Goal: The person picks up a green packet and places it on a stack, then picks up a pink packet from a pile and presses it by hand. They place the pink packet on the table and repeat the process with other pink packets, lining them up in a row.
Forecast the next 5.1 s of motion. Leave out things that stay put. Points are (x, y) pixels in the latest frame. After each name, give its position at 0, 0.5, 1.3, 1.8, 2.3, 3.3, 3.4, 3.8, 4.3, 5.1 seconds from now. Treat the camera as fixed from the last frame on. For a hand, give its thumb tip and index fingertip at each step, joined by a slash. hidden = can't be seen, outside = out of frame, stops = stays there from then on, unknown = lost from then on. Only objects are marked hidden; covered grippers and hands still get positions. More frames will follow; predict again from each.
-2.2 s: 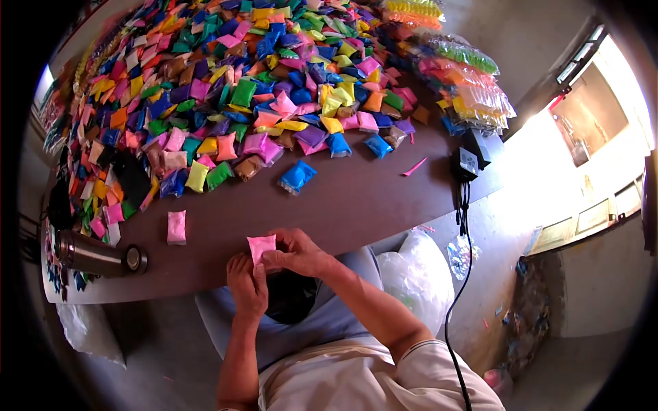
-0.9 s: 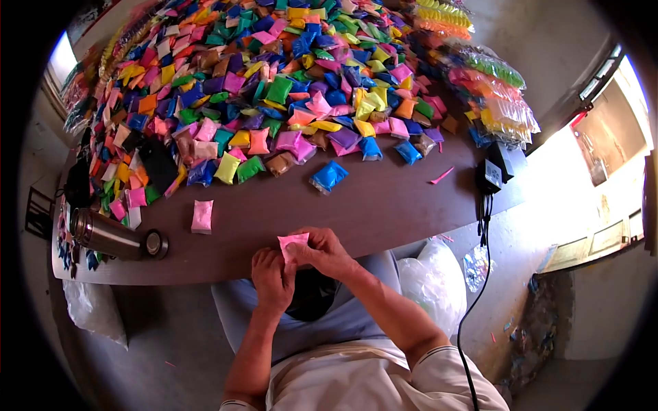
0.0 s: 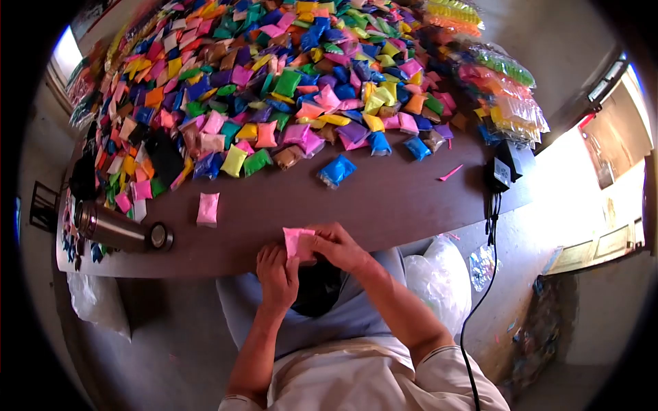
left hand: (297, 253)/(291, 252) (295, 251)/(289, 252) (197, 244)/(248, 224) (192, 242)/(243, 222) (173, 230)/(231, 214) (180, 221)/(233, 201) (181, 221)/(235, 201) (184, 223)/(231, 204) (187, 227)/(234, 210) (192, 233)/(232, 215)
right hand: (304, 236)/(298, 242) (307, 232)/(302, 233) (306, 234)/(301, 230) (306, 234)/(300, 230) (307, 236)/(300, 231) (305, 238)/(298, 229) (305, 238)/(298, 229) (306, 237)/(299, 230) (305, 236)/(298, 228) (302, 236)/(295, 224)

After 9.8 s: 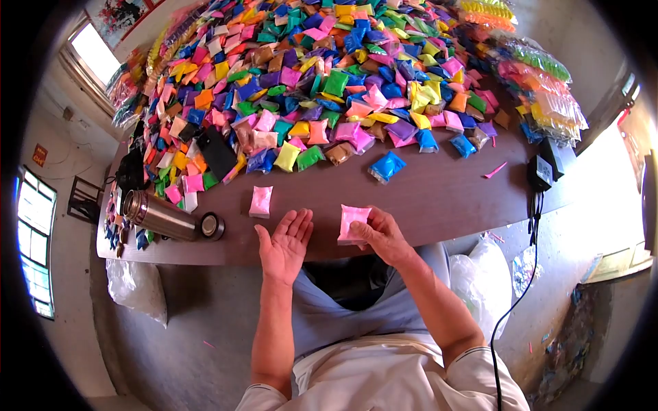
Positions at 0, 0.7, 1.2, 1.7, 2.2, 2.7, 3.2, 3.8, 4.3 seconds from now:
pink packet: (353, 224) (355, 218) (359, 221) (355, 224) (352, 224) (348, 229) (324, 210) (293, 197) (298, 194)
left hand: (256, 221)/(293, 210) (256, 222)/(292, 212) (255, 222)/(292, 212) (257, 223)/(288, 221) (259, 223)/(287, 227) (262, 221)/(289, 222) (266, 221)/(291, 224) (268, 223)/(291, 229) (268, 223)/(290, 230)
right hand: (354, 219)/(352, 220) (362, 209)/(360, 204) (362, 214)/(362, 220) (356, 217)/(354, 221) (353, 223)/(352, 219) (347, 222)/(346, 222) (326, 206)/(322, 203) (296, 194)/(300, 181) (307, 200)/(305, 188)

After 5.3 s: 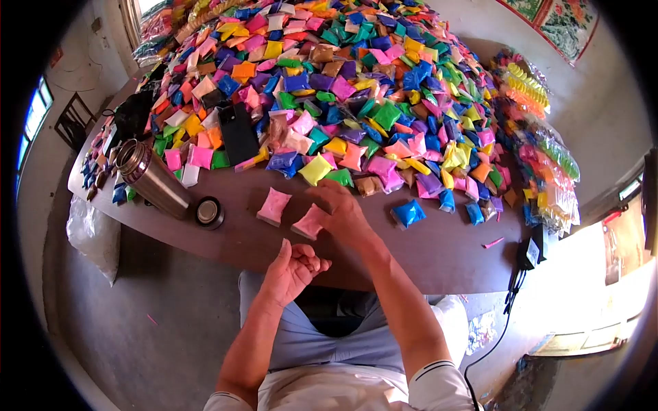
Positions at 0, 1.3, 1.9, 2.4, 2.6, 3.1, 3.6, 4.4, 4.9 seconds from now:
pink packet: (309, 222) (300, 211) stops
pink packet: (472, 188) (472, 188) (472, 188) (472, 186) (472, 185) (411, 231) (336, 252) (338, 266) (345, 263)
left hand: (284, 237)/(309, 254) (286, 237)/(310, 252) (289, 236)/(312, 252) (288, 236)/(310, 251) (290, 236)/(311, 251) (291, 237)/(314, 251) (312, 254)/(327, 262) (350, 277)/(349, 271) (353, 276)/(349, 270)
right hand: (318, 210)/(314, 195) (318, 200)/(318, 201) (423, 183)/(426, 181) (463, 177)/(466, 172) (476, 188)/(477, 185) (422, 239)/(421, 222) (340, 263)/(343, 256) (352, 269)/(346, 266) (356, 255)/(349, 255)

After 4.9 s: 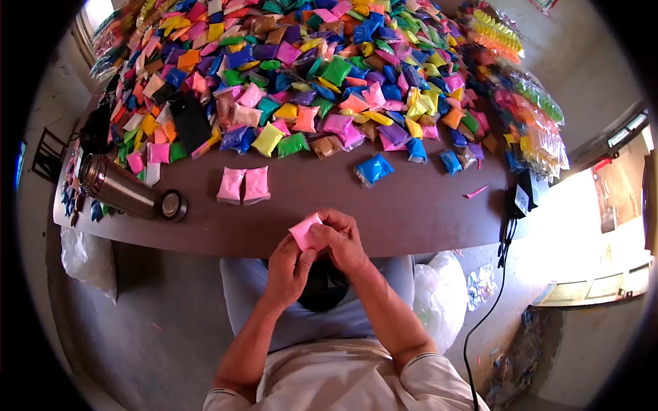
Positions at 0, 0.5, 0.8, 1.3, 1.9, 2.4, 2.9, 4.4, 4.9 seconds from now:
pink packet: (306, 232) (305, 227) (308, 227) (309, 200) (288, 178) stops
left hand: (314, 245)/(313, 238) (311, 244)/(311, 246) (315, 244)/(311, 245) (316, 246)/(311, 250) (318, 250)/(313, 250) (369, 248)/(363, 240) (395, 249)/(389, 242) (424, 296)/(419, 289) (436, 306)/(434, 304)
right hand: (313, 222)/(307, 223) (303, 230)/(303, 233) (303, 229)/(302, 233) (309, 192)/(313, 181) (329, 210)/(339, 209) (391, 226)/(341, 221) (404, 232)/(377, 224) (442, 276)/(406, 275) (449, 285)/(426, 281)

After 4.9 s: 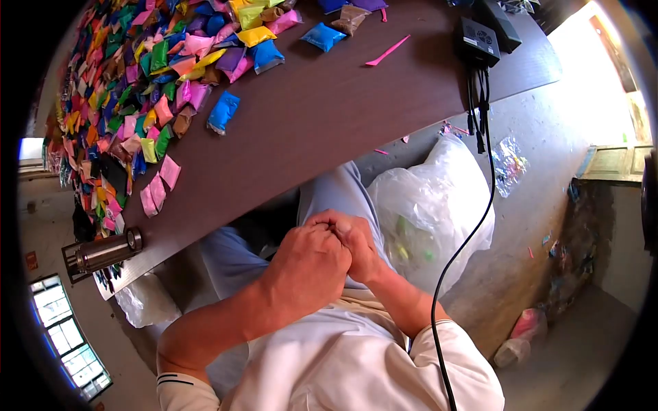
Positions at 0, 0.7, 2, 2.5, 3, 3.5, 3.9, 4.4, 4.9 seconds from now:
left hand: (337, 258)/(334, 254) (318, 259)/(315, 256) (342, 284)/(329, 258) (348, 308)/(331, 285) (355, 304)/(319, 286) (347, 299)/(316, 275) (338, 301)/(312, 275) (333, 282)/(313, 256) (343, 235)/(311, 218)
right hand: (339, 224)/(308, 224) (319, 223)/(281, 226) (277, 239)/(267, 244) (293, 241)/(278, 271) (304, 256)/(277, 268) (288, 253)/(260, 274) (281, 244)/(251, 271) (292, 189)/(259, 215) (348, 168)/(267, 182)

